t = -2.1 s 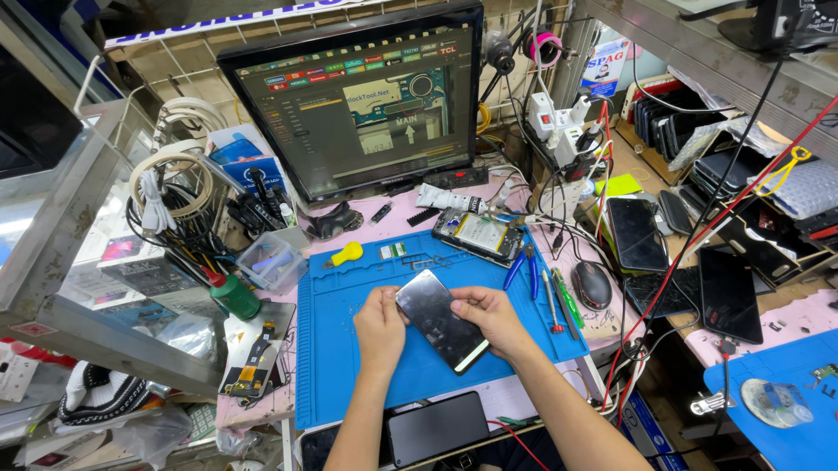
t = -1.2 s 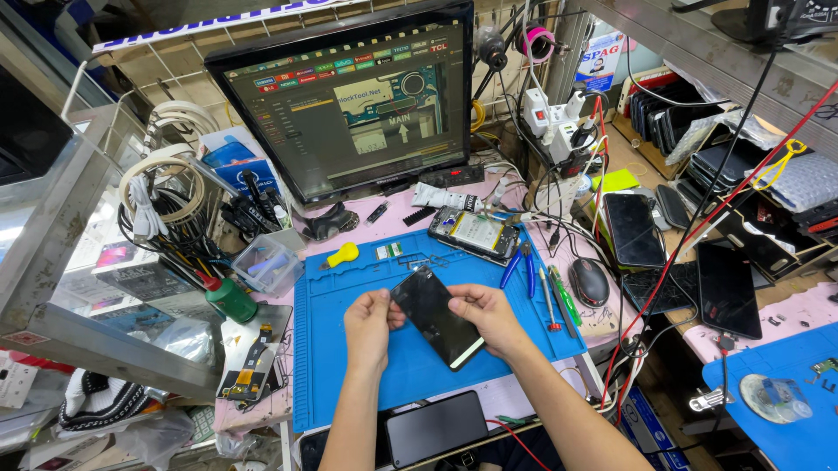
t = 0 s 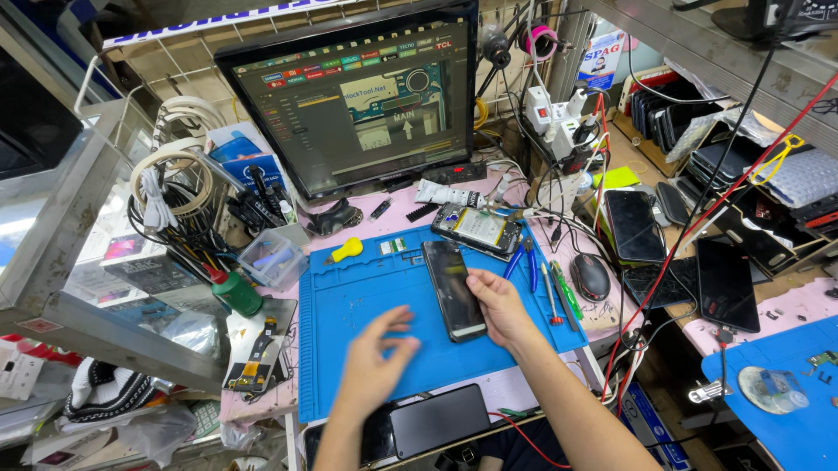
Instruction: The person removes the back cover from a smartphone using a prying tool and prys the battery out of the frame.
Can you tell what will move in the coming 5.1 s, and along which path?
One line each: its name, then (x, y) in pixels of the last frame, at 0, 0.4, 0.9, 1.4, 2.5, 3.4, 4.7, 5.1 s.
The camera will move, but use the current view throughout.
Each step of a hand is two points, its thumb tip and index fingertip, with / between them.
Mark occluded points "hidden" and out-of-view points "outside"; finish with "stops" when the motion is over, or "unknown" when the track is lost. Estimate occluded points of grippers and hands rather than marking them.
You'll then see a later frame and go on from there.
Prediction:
dark smartphone: (453, 289) (449, 279) (452, 276) (473, 265) (459, 277) (460, 281) (452, 286) (456, 281)
left hand: (414, 341)/(406, 310) (428, 316)/(435, 321) (460, 325)/(444, 300) (439, 319)/(447, 327) (274, 366)/(272, 359) (441, 279)/(436, 269) (378, 257)/(390, 276) (382, 308)/(382, 308)
right hand: (471, 278)/(459, 273) (470, 281)/(467, 270) (469, 281)/(469, 268) (470, 281)/(468, 273) (459, 294)/(458, 273) stops

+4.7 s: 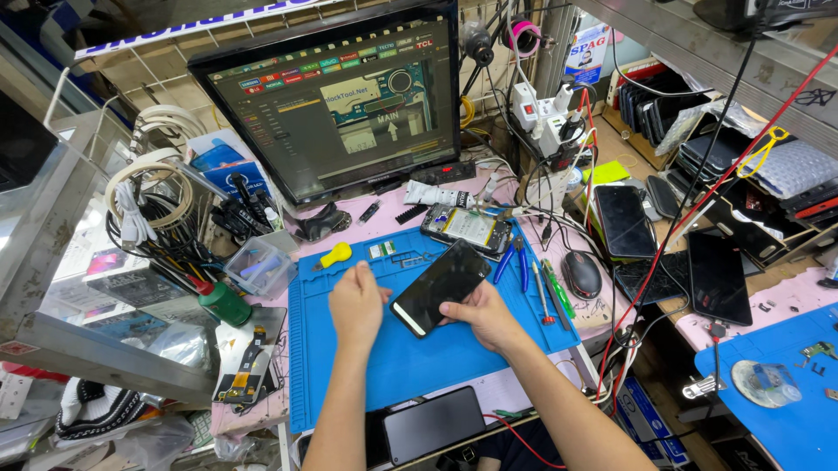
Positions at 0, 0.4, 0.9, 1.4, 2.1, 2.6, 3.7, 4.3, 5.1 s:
left hand: (364, 261)/(377, 280) (369, 313)/(369, 312) (407, 341)/(388, 354) (432, 334)/(423, 315) (433, 334)/(420, 312) (432, 331)/(421, 316) (421, 292)/(427, 318) (418, 309)/(427, 317) (417, 309)/(426, 314)

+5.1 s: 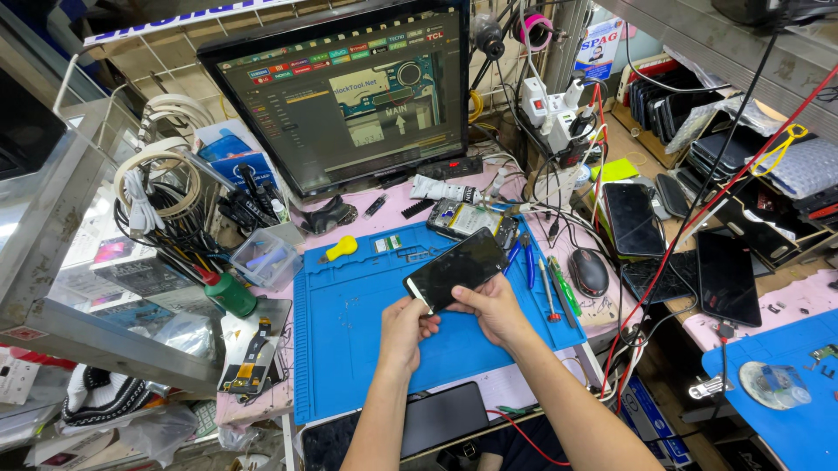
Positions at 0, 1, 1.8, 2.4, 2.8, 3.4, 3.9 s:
left hand: (425, 303)/(433, 307) (425, 304)/(432, 308) (436, 310)/(441, 305) (407, 293)/(422, 293) (394, 289)/(418, 312) (422, 309)/(430, 296) (408, 291)/(426, 302)

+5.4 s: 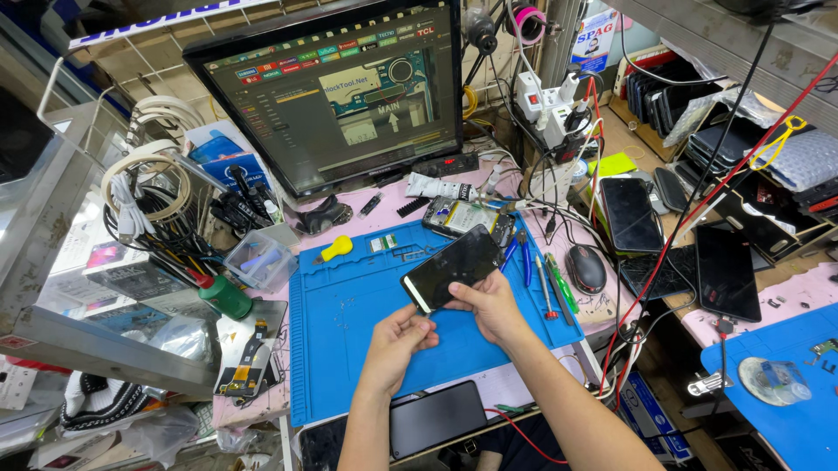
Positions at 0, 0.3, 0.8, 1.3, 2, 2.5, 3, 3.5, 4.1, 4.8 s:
dark smartphone: (453, 270) (452, 267) (461, 264) (446, 280) (446, 294) (447, 295) (460, 270) (458, 271) (452, 280) (445, 298)
left hand: (427, 321)/(432, 307) (433, 301)/(434, 314) (441, 306)/(442, 290) (367, 300)/(374, 293) (302, 362)/(313, 375) (275, 374)/(279, 361) (258, 373)/(257, 355) (259, 375)/(257, 354) (382, 340)/(380, 330) (420, 300)/(412, 268)
right hand: (453, 284)/(455, 263) (453, 284)/(457, 263) (463, 277)/(465, 263) (453, 290)/(452, 270) (456, 304)/(444, 277) (458, 298)/(446, 280) (475, 264)/(455, 252) (480, 263)/(443, 267) (473, 269)/(438, 275) (465, 273)/(438, 286)

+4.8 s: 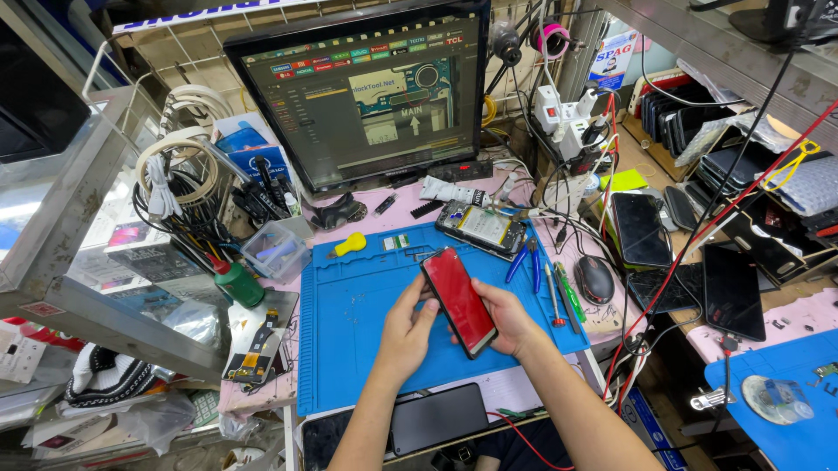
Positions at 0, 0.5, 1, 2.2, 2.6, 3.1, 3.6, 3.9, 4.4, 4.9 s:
left hand: (435, 300)/(428, 269) (456, 293)/(434, 254) (459, 289)/(445, 250) (472, 348)/(451, 273) (444, 317)/(416, 253) (448, 314)/(419, 272) (454, 317)/(438, 275) (449, 312)/(438, 272) (447, 316)/(439, 265) (440, 311)/(432, 266)
right hand: (479, 278)/(451, 289) (475, 277)/(448, 290) (469, 300)/(449, 274) (477, 302)/(446, 284) (488, 293)/(442, 281) (495, 317)/(446, 302) (489, 324)/(443, 304) (480, 323)/(444, 303) (480, 315)/(449, 310) (475, 317)/(442, 311)

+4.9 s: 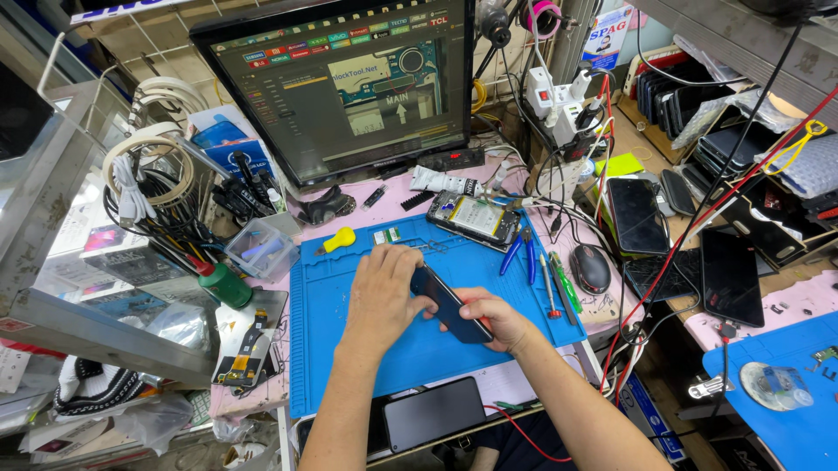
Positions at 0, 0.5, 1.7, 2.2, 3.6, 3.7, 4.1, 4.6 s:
dark smartphone: (449, 304) (448, 306) (417, 296) (422, 281) (413, 281) (414, 282) (412, 302) (408, 328)
left hand: (431, 308)/(420, 262) (427, 310)/(414, 270) (402, 292)/(384, 253) (395, 280)/(378, 254) (387, 287)/(367, 261) (391, 287)/(367, 261) (452, 344)/(446, 271) (329, 252)/(329, 232)
right hand: (467, 312)/(434, 306) (465, 318)/(429, 305) (464, 291)/(431, 280) (476, 270)/(438, 270) (466, 284)/(455, 265) (467, 284)/(455, 266) (459, 289)/(445, 275) (448, 299)/(435, 277)

